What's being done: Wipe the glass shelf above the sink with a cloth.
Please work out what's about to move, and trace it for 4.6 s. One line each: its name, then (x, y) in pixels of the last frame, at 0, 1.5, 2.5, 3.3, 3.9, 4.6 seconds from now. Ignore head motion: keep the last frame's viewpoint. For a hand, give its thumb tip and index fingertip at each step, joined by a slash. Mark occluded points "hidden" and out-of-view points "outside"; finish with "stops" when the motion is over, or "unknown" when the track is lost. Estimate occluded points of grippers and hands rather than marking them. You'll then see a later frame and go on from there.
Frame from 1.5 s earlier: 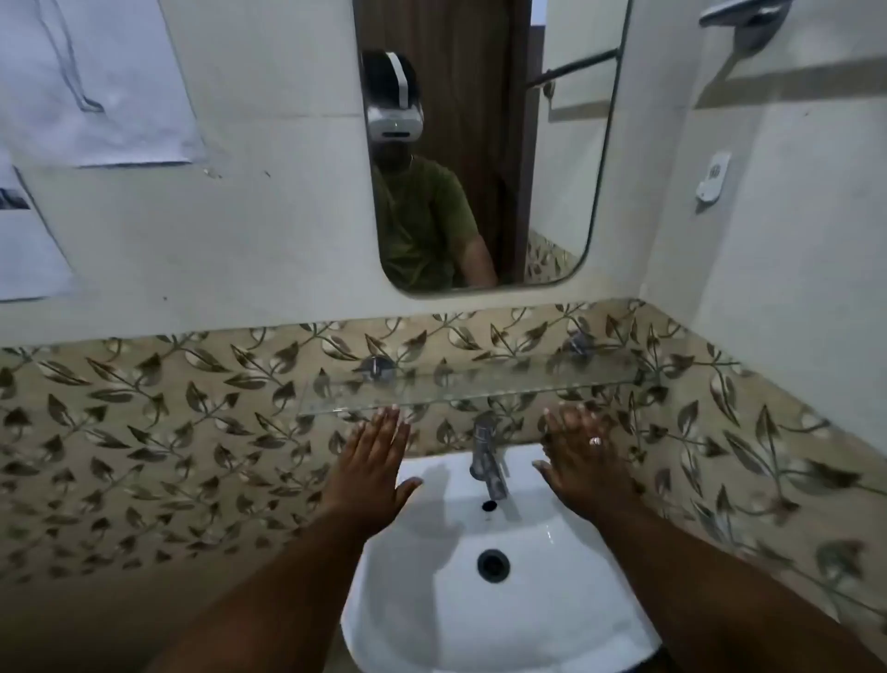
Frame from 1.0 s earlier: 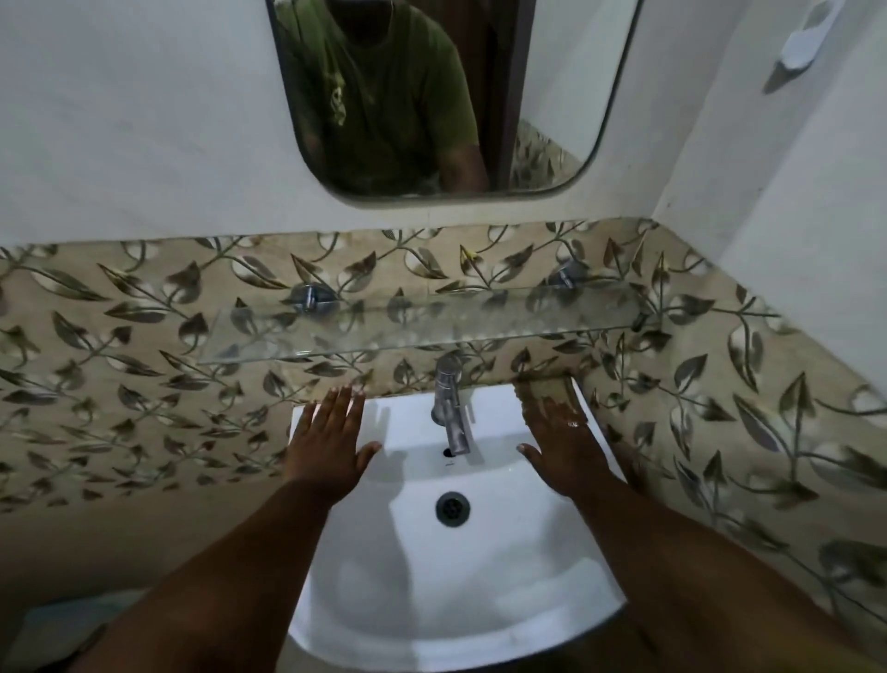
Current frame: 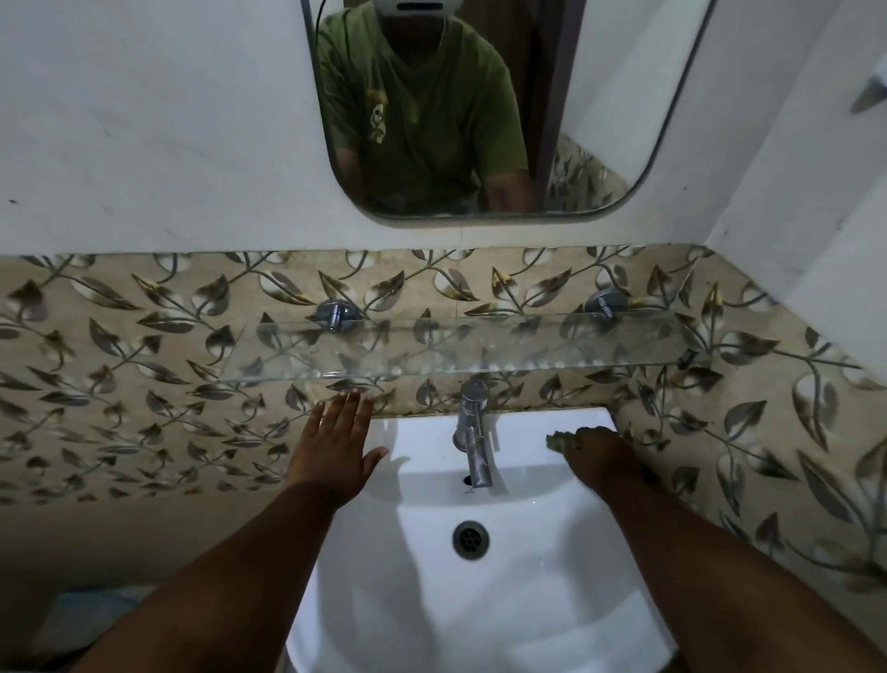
olive green cloth: (561, 443) (334, 302) (361, 354) (389, 354) (450, 339) (495, 332)
left hand: (381, 443)/(358, 405) (323, 389)/(297, 315) (316, 390)/(301, 319) stops
right hand: (572, 441)/(577, 459) (341, 332)/(329, 283) (327, 369)/(381, 312) (357, 363)/(402, 313) (418, 350)/(456, 307) (486, 350)/(481, 314)

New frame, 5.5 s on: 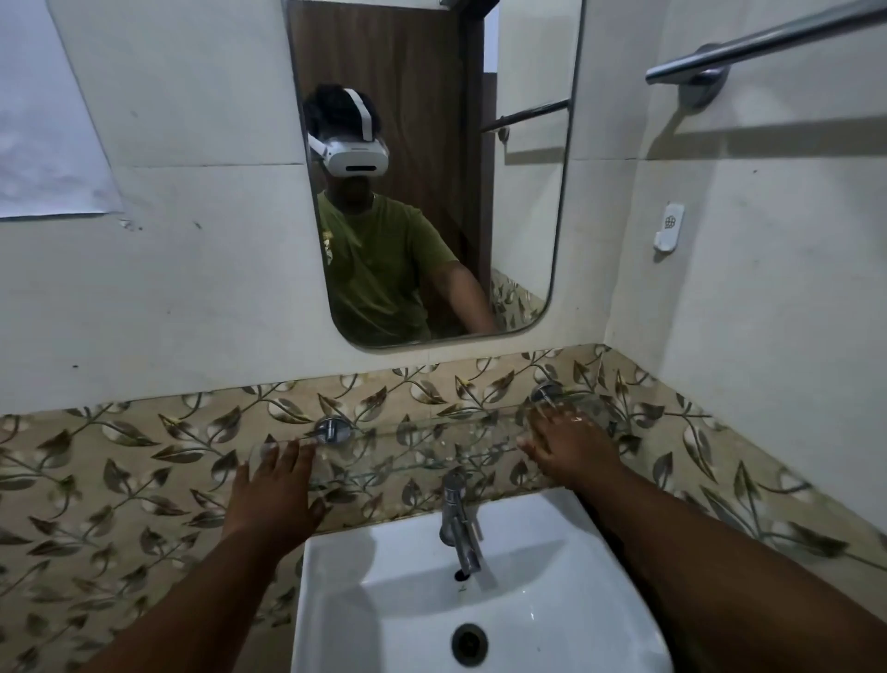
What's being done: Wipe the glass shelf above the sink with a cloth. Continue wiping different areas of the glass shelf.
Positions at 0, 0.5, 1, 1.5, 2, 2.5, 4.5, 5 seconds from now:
olive green cloth: (541, 426) hidden hidden hidden (547, 417) (504, 538) hidden (368, 460)
left hand: (326, 495)/(308, 436) (322, 499)/(305, 441) (318, 507)/(302, 446) (323, 498)/(303, 440) (327, 495)/(307, 439) (332, 497)/(308, 439) (334, 474)/(309, 434) (342, 525)/(307, 438)
right hand: (518, 432)/(532, 410) (527, 442)/(549, 408) (523, 437)/(560, 399) (519, 406)/(562, 387) (528, 409)/(545, 430) (533, 485)/(494, 503) unknown

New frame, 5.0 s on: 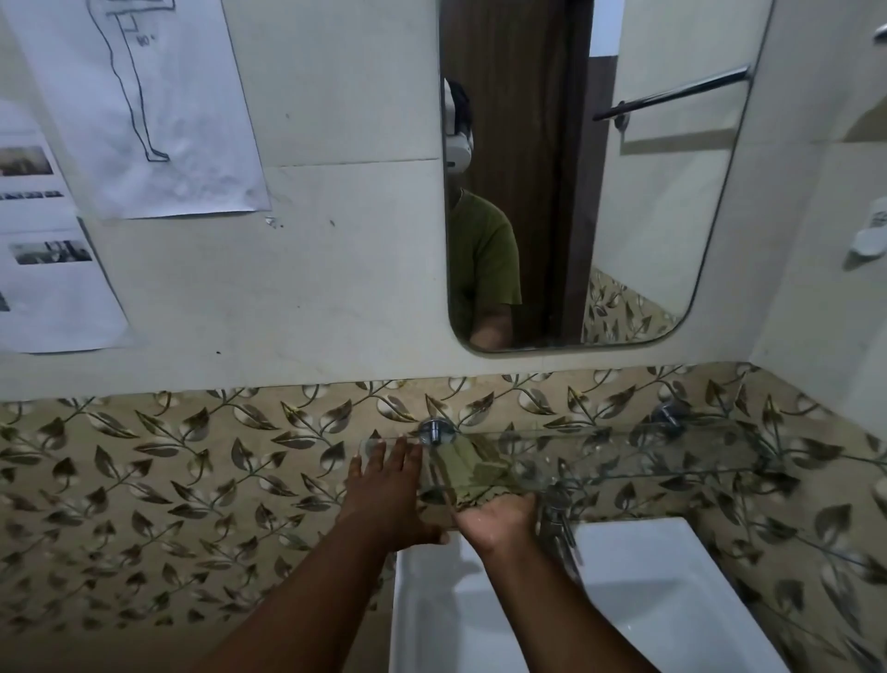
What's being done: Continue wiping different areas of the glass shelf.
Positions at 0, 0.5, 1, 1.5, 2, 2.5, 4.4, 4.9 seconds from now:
olive green cloth: (474, 469) (527, 467) (561, 474) (573, 487) (592, 463) (617, 457) (724, 473) (735, 460)
left hand: (451, 535)/(415, 440) (441, 527)/(416, 437) (439, 522)/(413, 434) (442, 518)/(414, 433) (442, 517)/(416, 434) (440, 522)/(416, 438) (465, 501)/(432, 421) (465, 505)/(431, 421)
right hand: (516, 462)/(480, 449) (580, 474)/(530, 456) (585, 475)/(564, 467) (596, 483)/(575, 478) (652, 460)/(599, 439) (673, 451)/(625, 431) (794, 493)/(732, 452) (790, 491)/(751, 456)

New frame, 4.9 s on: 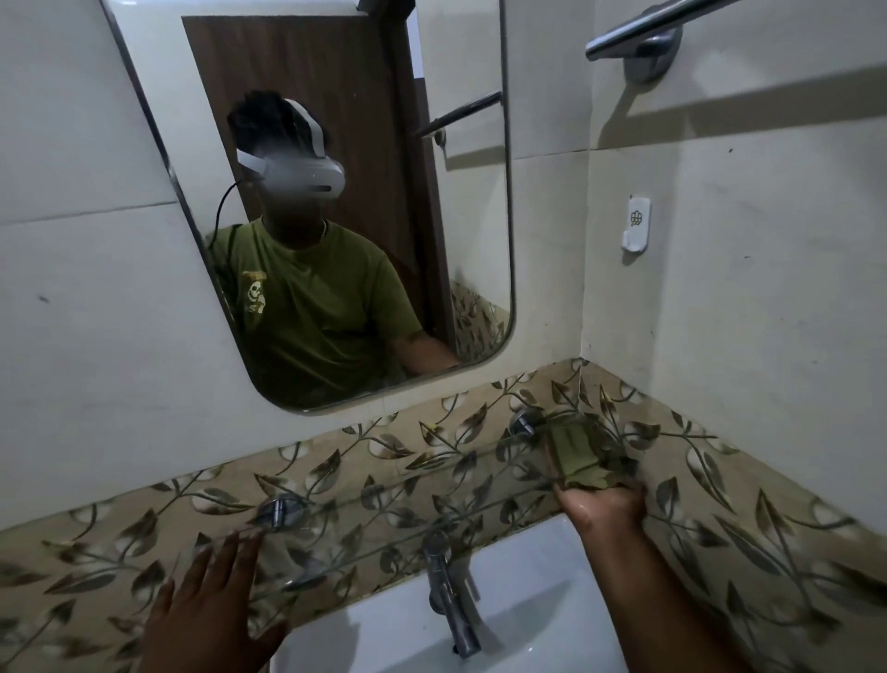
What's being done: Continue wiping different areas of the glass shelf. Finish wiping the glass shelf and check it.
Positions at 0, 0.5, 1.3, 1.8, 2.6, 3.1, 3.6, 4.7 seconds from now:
olive green cloth: (585, 454) (516, 474) (506, 579) (395, 481) (513, 473) (510, 476) (529, 440) (415, 474)
left hand: (306, 609)/(255, 512) (291, 627)/(251, 535) (289, 629)/(251, 538) (293, 628)/(250, 536) (286, 638)/(247, 547) (297, 625)/(250, 531) (288, 637)/(249, 548) (289, 632)/(248, 546)
right hand: (631, 473)/(598, 445) (532, 457)/(504, 451) (542, 520)/(477, 534) (385, 486)/(393, 460) (494, 492)/(496, 453) (489, 522)/(504, 452) (495, 439)/(546, 417) (410, 481)/(427, 494)

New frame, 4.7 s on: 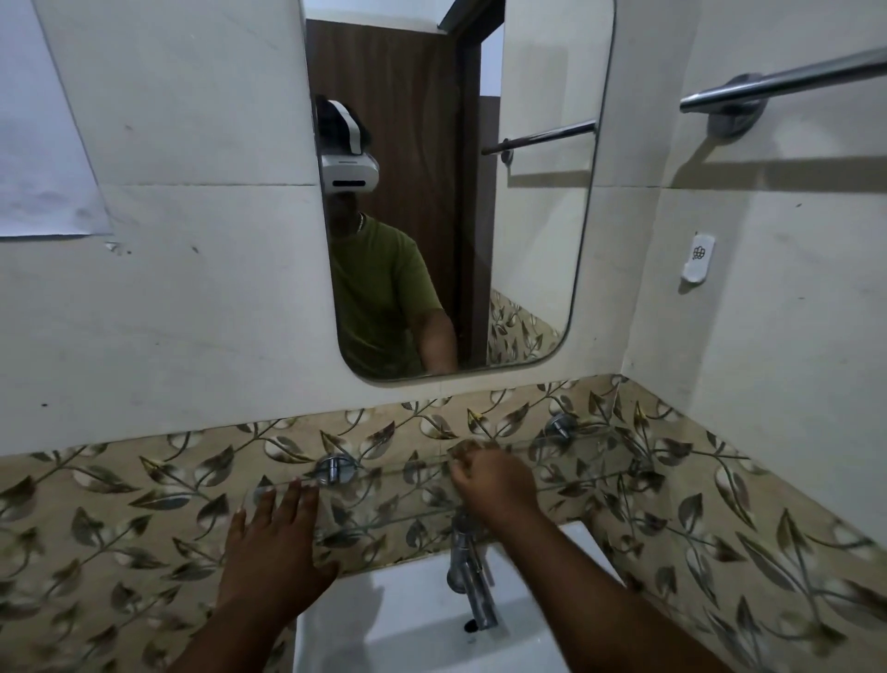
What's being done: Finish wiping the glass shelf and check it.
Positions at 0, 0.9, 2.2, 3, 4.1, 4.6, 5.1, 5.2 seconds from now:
olive green cloth: (462, 454) (348, 505) (371, 497) (333, 540) (406, 510) (335, 515) (238, 540) (223, 550)
left hand: (339, 573)/(307, 493) (338, 560)/(310, 480) (312, 600)/(297, 517) (274, 631)/(288, 550) (273, 661)/(295, 561) (273, 665)/(299, 550) outside/(196, 587) outside/(173, 594)
right hand: (458, 459)/(469, 475) (340, 530)/(336, 508) (329, 535)/(366, 488) (311, 548)/(310, 510) (400, 528)/(382, 479) (293, 542)/(330, 482) (186, 581)/(240, 500) (174, 598)/(220, 512)

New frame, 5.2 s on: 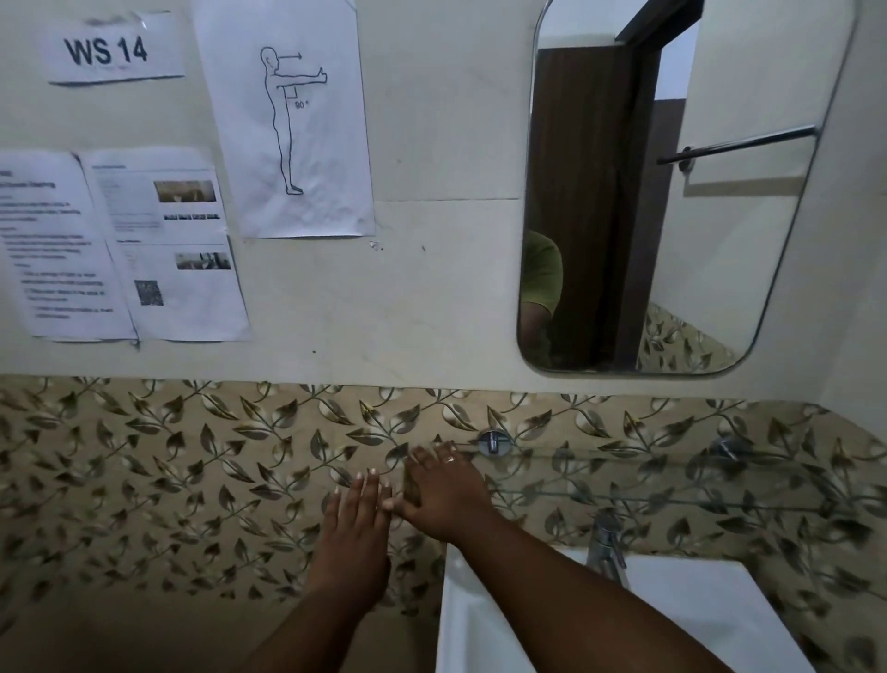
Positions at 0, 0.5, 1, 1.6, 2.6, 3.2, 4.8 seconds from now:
olive green cloth: (414, 479) (526, 489) (675, 567) (777, 521) hidden (628, 549) (714, 594)
left hand: (371, 579)/(376, 503) (410, 573)/(419, 489) (445, 545)/(451, 478) (483, 534)/(462, 477) (488, 500)/(465, 462) (490, 534)/(460, 473) (487, 526)/(460, 487)
right hand: (386, 501)/(411, 451) (521, 511)/(515, 463) (665, 541)/(643, 533) (867, 554)/(784, 505) (490, 491)/(458, 485) (701, 540)/(619, 520) (715, 571)/(735, 559)

